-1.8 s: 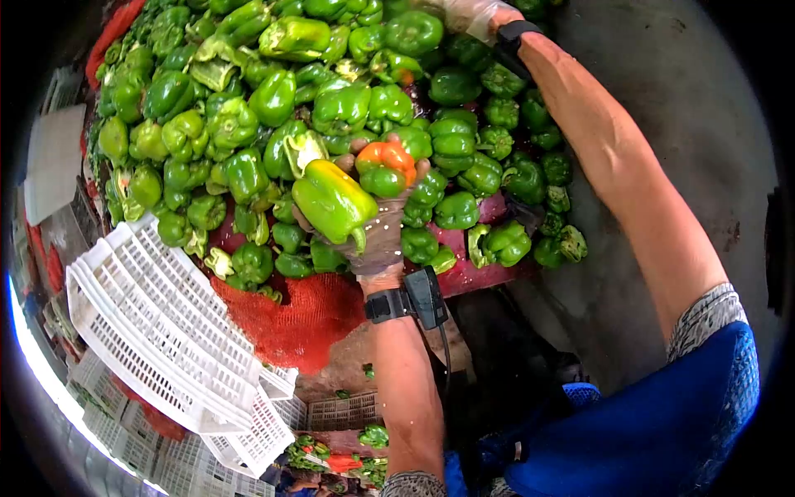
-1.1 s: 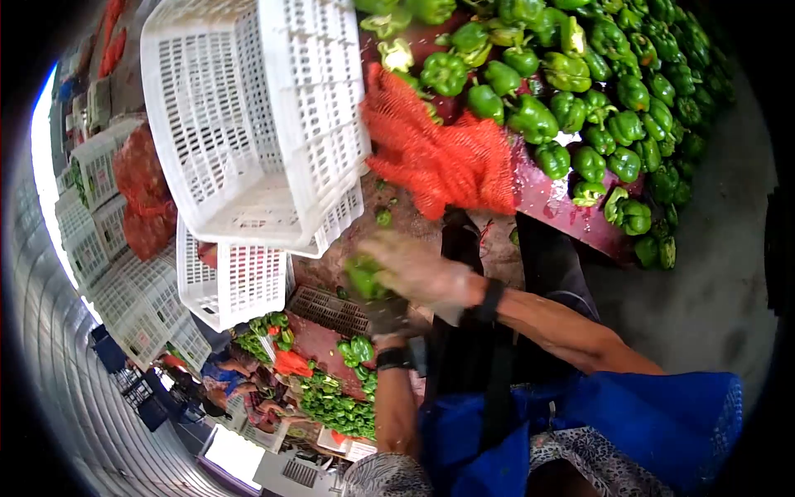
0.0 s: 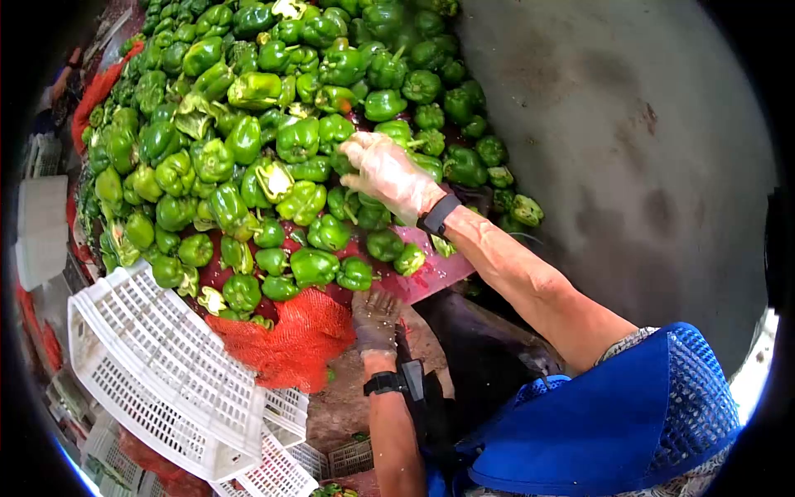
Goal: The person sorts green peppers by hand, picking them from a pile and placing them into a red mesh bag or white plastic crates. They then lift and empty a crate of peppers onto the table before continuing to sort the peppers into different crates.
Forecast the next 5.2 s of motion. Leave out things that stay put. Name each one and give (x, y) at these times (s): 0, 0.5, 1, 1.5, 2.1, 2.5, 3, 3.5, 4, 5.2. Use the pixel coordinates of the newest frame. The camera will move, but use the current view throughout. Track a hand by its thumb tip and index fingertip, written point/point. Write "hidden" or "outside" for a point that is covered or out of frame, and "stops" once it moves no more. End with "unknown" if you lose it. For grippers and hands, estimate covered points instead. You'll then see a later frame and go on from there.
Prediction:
green pepper with orange spot: (335, 99) (311, 86) (307, 436) hidden hidden hidden hidden hidden hidden hidden
left hand: (356, 290)/(370, 287) (344, 291)/(358, 289) (297, 447)/(299, 429) (329, 351)/(344, 332) (281, 259)/(304, 245) (243, 277)/(275, 255) (237, 263)/(257, 251) (166, 241)/(169, 242) (227, 300)/(238, 298) (379, 248)/(403, 259)
right hand: (348, 173)/(350, 149) (337, 105)/(327, 95) (352, 388)/(329, 373) (420, 237)/(431, 215) (376, 229)/(392, 193) (324, 235)/(309, 205) (303, 223)/(272, 208) (246, 257)/(207, 241) (302, 223)/(303, 220) (524, 239)/(512, 243)

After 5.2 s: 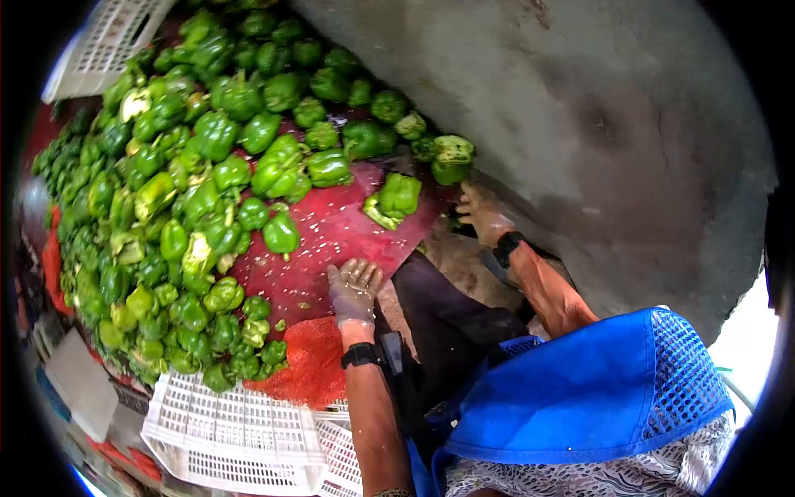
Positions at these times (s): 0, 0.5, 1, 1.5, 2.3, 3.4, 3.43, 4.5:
cut-open green pepper: (452, 152) (431, 152) (287, 216) (269, 233) hidden hidden hidden hidden
dark dirty rag: (395, 162) (395, 162) (395, 162) (342, 185) (448, 174) stops
left hand: (326, 263)/(355, 258) (362, 200)/(380, 199) (280, 242)/(289, 229) (262, 279)/(270, 262) (292, 257)/(308, 238) (178, 324)/(175, 307) (190, 316)/(187, 298) (141, 254)/(145, 240)
right hand: (467, 186)/(461, 188) (445, 161)/(444, 141) (309, 240)/(309, 194) (351, 189)/(355, 172) (334, 176)/(353, 132) (239, 179)/(241, 145) (281, 144)/(291, 118) (178, 85)/(181, 65)

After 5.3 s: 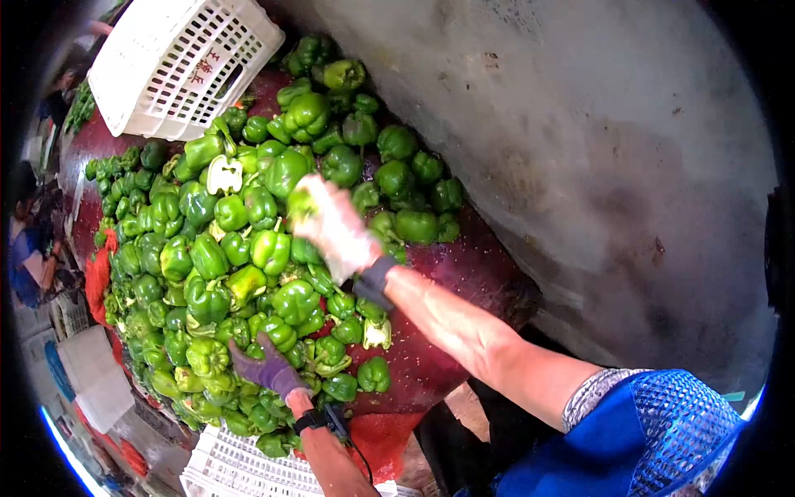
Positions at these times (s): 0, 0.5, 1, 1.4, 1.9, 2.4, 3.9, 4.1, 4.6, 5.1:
left hand: (258, 334)/(229, 340) (259, 335)/(229, 341) (266, 341)/(237, 344) (364, 322)/(382, 306) (350, 357)/(360, 321) (320, 378)/(329, 337) (343, 436)/(360, 422) (333, 426)/(342, 399) (277, 436)/(271, 412) (340, 382)/(346, 371)
right hand: (291, 232)/(293, 195) (370, 127)/(386, 102) (330, 214)/(329, 208) (388, 188)/(390, 159) (376, 256)/(365, 236) (341, 350)/(324, 304) (375, 360)/(374, 337) (327, 393)/(324, 369) (416, 274)/(415, 244) (342, 271)/(339, 249)

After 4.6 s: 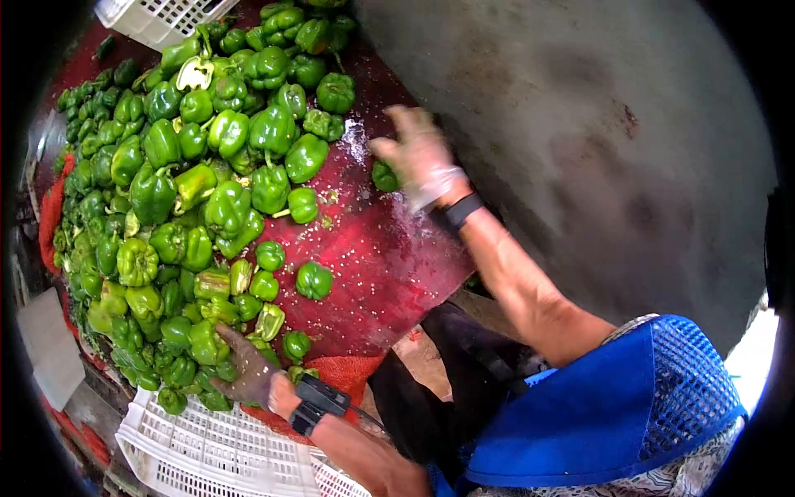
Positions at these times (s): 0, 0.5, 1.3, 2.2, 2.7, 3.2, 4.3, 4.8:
orange-tinged green pepper: (313, 35) (313, 35) (313, 35) (328, 100) (336, 130) (253, 105) stops
left hand: (210, 370)/(206, 343) (285, 302)/(293, 295) (274, 285)/(278, 273) (174, 226)/(132, 223) (180, 231)/(137, 228) (178, 234)/(137, 229) stops
right hand: (377, 163)/(378, 132) (300, 143)/(299, 126) (213, 234)/(210, 199) (290, 159)/(281, 136) (308, 17)/outside (296, 11)/(304, 5) (258, 42)/(253, 27) (295, 4)/outside

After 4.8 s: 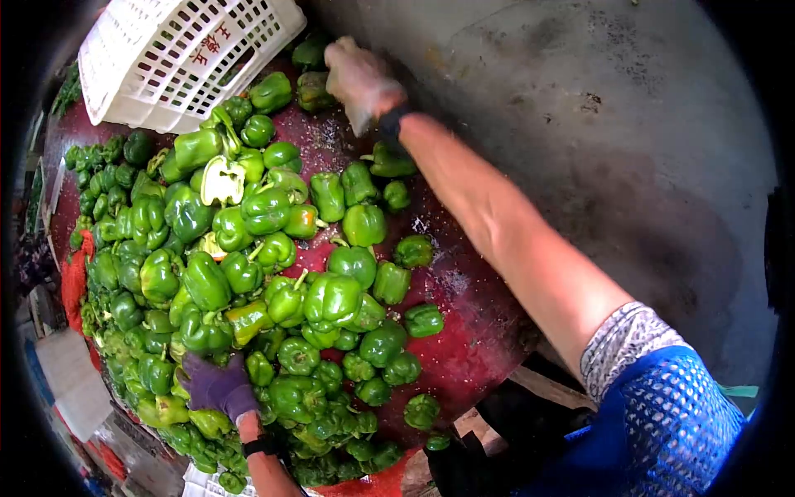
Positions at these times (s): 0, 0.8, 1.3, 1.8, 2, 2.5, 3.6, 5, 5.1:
handful of dark green peppers: (316, 52) (359, 103) (338, 111) (441, 214) (476, 323) outside hidden hidden hidden
left hand: (236, 359)/(188, 351) (234, 360)/(190, 352) (233, 358)/(188, 350) (229, 351)/(188, 350) (233, 387)/(201, 389) outside/(396, 486) (415, 478)/(414, 468) (329, 442)/(341, 402) (323, 449)/(332, 407)
right hand: (336, 87)/(330, 66) (360, 88)/(355, 81) (343, 127)/(332, 107) (415, 186)/(402, 169) (472, 298)/(456, 274) outside (419, 437)/(418, 421) (366, 388)/(371, 337) (357, 394)/(360, 343)

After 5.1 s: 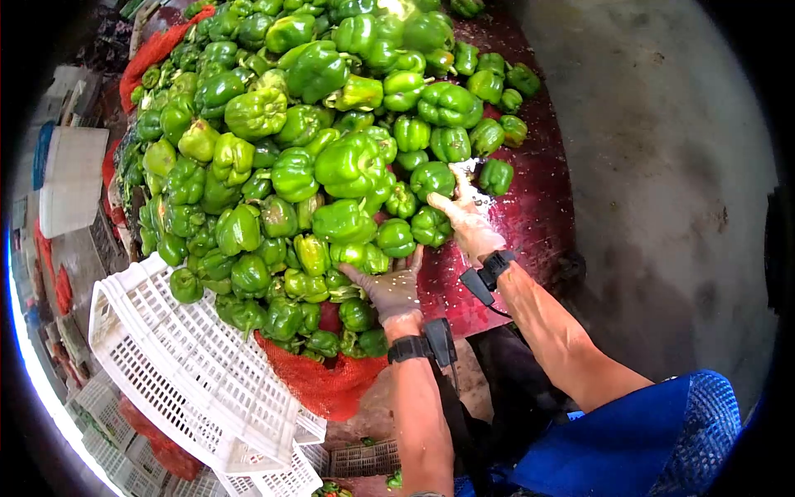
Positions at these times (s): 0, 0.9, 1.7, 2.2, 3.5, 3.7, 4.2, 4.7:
left hand: (336, 266)/(365, 236) (217, 108)/(176, 146) (385, 184)/(358, 198) (335, 94)/(302, 103) (337, 110)/(352, 104) (247, 95)/(258, 82) (272, 139)/(226, 135) (281, 214)/(268, 213)
right hand: (427, 196)/(447, 162) (252, 102)/(295, 34) (494, 96)/(500, 99) (379, 76)/(384, 63) (372, 89)/(350, 68) (340, 71)/(323, 30) (485, 241)/(484, 202) (422, 148)/(434, 121)

